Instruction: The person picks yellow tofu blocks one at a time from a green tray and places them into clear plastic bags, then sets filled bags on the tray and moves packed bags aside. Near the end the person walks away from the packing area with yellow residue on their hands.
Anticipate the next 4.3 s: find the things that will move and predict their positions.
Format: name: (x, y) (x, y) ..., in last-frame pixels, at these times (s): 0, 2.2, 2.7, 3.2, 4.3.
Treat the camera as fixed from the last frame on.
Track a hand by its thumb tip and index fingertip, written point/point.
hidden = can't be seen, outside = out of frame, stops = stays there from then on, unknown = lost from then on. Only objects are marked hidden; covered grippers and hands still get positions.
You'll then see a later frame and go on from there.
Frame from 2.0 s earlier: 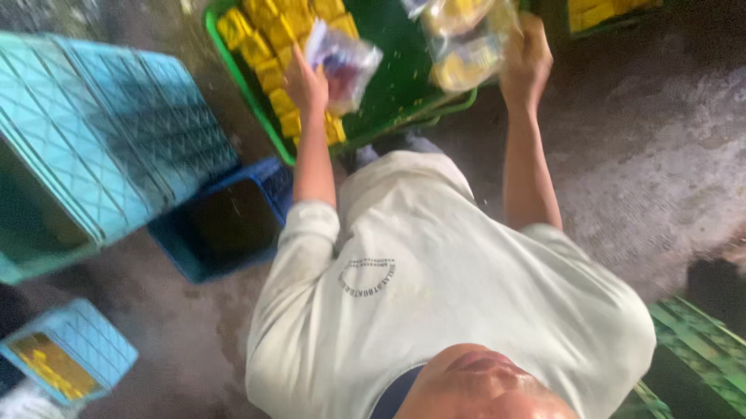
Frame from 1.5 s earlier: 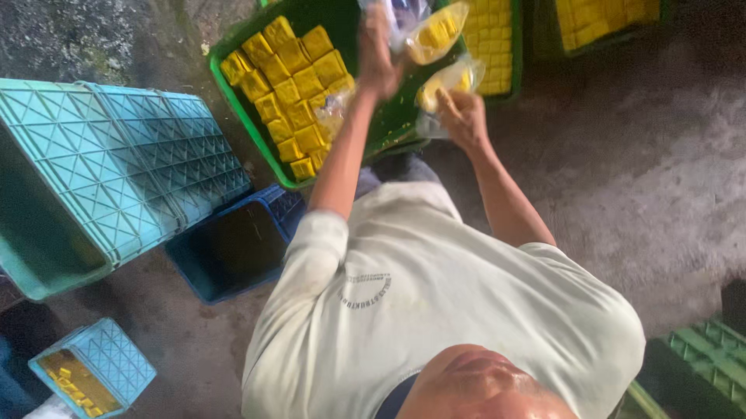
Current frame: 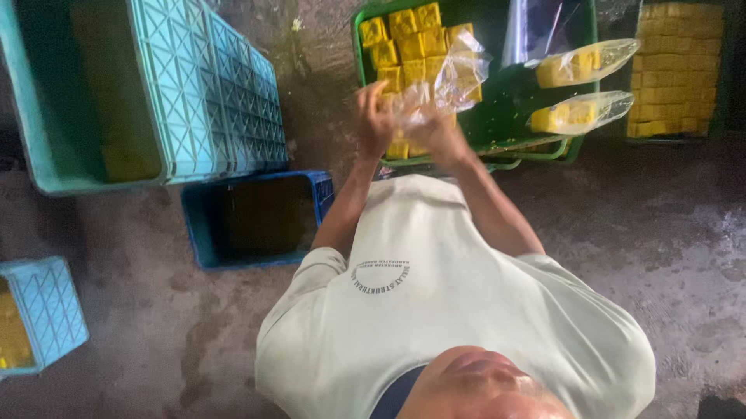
printed clear plastic bag: (408, 108) (323, 209) (312, 207) (383, 116) (411, 133)
handful of yellow tofu blocks: hidden hidden (439, 86) (464, 92) hidden
left hand: (398, 105)/(395, 87) (324, 209)/(313, 207) (315, 206)/(308, 208) (384, 117)/(376, 107) (429, 135)/(416, 130)
right hand: (420, 126)/(416, 105) (440, 81)/(467, 72) (424, 70)/(454, 65) (455, 83)/(463, 57) (407, 137)/(405, 138)

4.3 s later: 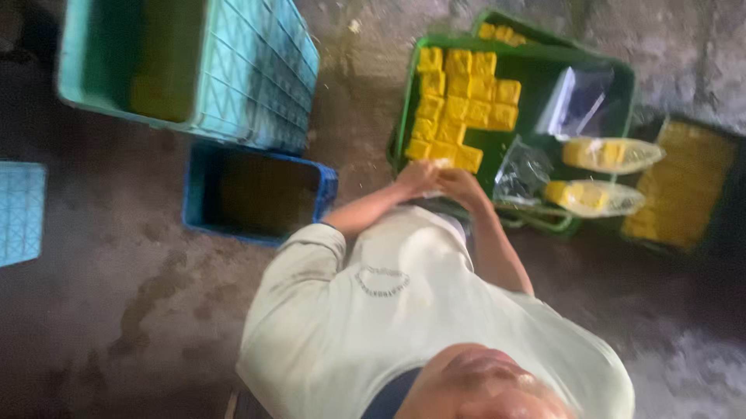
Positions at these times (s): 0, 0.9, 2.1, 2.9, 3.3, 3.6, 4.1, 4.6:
printed clear plastic bag: (436, 175) (438, 176) (344, 168) (361, 164) (433, 183) (429, 188) (430, 181) (423, 173)
handful of yellow tofu blocks: hidden (443, 178) (360, 175) (374, 172) (430, 185) (425, 189) (426, 180) hidden
handful of yellow tofu blocks: hidden hidden hidden (436, 135) (476, 170) (481, 175) (472, 180) (425, 175)
left hand: (452, 181)/(441, 172) (455, 154)/(452, 152) (338, 161)/(370, 155) (374, 155)/(386, 152) (447, 199)/(444, 192) (442, 195)/(449, 171) (431, 172)/(424, 177) (418, 163)/(424, 155)
right hand: (431, 176)/(428, 176) (444, 173)/(450, 159) (438, 146)/(462, 154) (424, 127)/(449, 113) (463, 167)/(487, 151) (473, 161)/(491, 156) (476, 184)/(474, 159) (404, 180)/(419, 164)

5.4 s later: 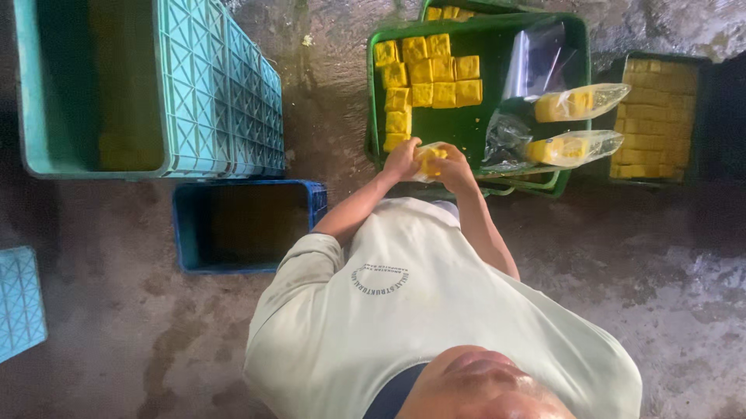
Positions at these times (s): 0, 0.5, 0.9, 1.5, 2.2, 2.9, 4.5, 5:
printed clear plastic bag: (428, 162) (420, 158) (421, 160) (431, 163) (407, 183) (443, 159) (495, 104) hidden
crumpled clear plastic bag: (507, 140) (507, 140) (507, 140) (507, 140) (507, 140) hidden (375, 159) (407, 168)
handful of yellow tofu blocks: hidden (410, 166) (412, 165) (422, 167) (431, 169) (441, 172) (510, 110) hidden
handful of yellow tofu blocks: (431, 159) (426, 154) (425, 158) (438, 162) (414, 182) (447, 153) (491, 103) hidden
left hand: (432, 151)/(427, 133) (434, 134)/(431, 134) (431, 155)/(431, 140) (444, 154)/(432, 154) (428, 186)/(424, 166) (438, 145)/(445, 154) (385, 158)/(374, 142) (404, 164)/(407, 145)
right hand: (425, 156)/(428, 141) (426, 153)/(437, 135) (440, 149)/(451, 133) (453, 150)/(451, 145) (421, 176)/(420, 171) unknown

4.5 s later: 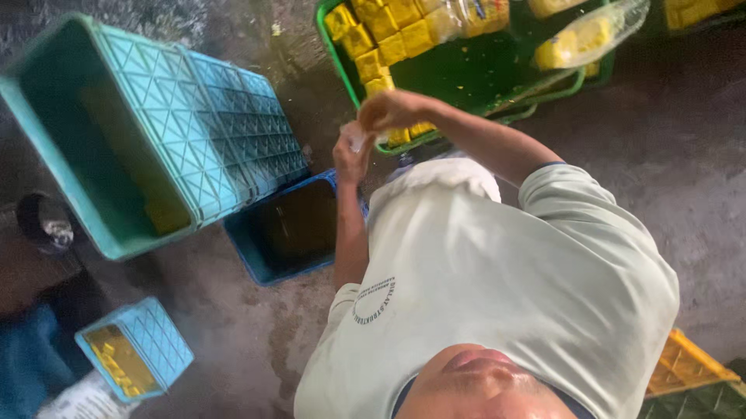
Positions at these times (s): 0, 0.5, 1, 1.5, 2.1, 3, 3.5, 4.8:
crumpled clear plastic bag: (359, 136) (395, 131) (462, 104) (442, 80) (438, 57) hidden hidden hidden
clear bag filled with yellow tofu: (554, 5) (554, 5) (554, 5) outside (469, 78) (269, 249) (304, 203) hidden
clear bag filled with yellow tofu: (589, 35) (589, 35) (572, 26) (557, 18) (504, 36) (319, 186) hidden hidden
left hand: (371, 130)/(355, 116) (394, 126)/(390, 104) (480, 89)/(478, 79) (444, 62)/(441, 44) (439, 49)/(447, 45) unknown

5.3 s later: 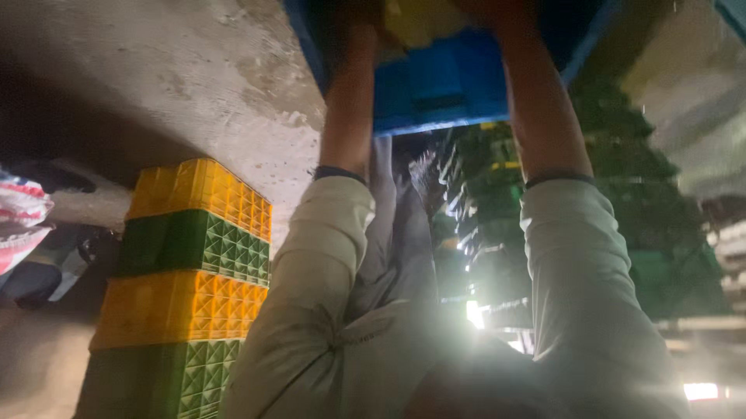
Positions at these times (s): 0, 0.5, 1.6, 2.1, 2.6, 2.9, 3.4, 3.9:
crumpled clear plastic bag: hidden hidden (512, 300) (492, 358) (515, 351) (525, 345) (538, 349) (479, 294)
handful of yellow tofu blocks: hidden hidden hidden (523, 361) hidden hidden hidden (509, 327)
left hand: (417, 7)/(416, 0) outside (527, 324)/(543, 328) (498, 360)/(515, 366) (539, 374)/(557, 383) (549, 349)/(559, 345) (548, 353)/(564, 348) (483, 307)/(489, 289)

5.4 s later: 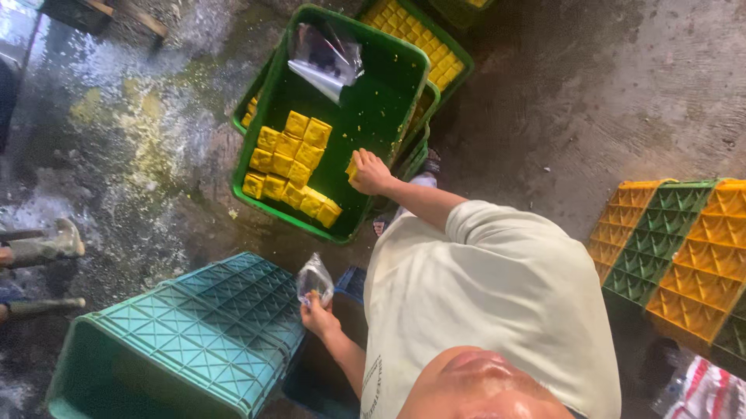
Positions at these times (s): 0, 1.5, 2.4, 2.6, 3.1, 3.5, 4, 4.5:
crumpled clear plastic bag: (315, 282) (323, 282) (326, 287) (327, 286) (330, 287) (328, 291) (329, 286) (320, 290)
left hand: (310, 289)/(307, 290) (319, 287)/(317, 288) (321, 295)/(320, 294) (321, 295)/(321, 295) (324, 295)/(325, 295) (323, 298)/(323, 298) (324, 294)/(324, 294) (316, 298)/(316, 298)
right hand: (344, 177)/(349, 142) (341, 195)/(347, 190) (351, 194)/(349, 192) (346, 194)/(347, 191) (349, 191)/(347, 189) (341, 184)/(344, 184) (343, 195)/(339, 182) (343, 184)/(341, 167)

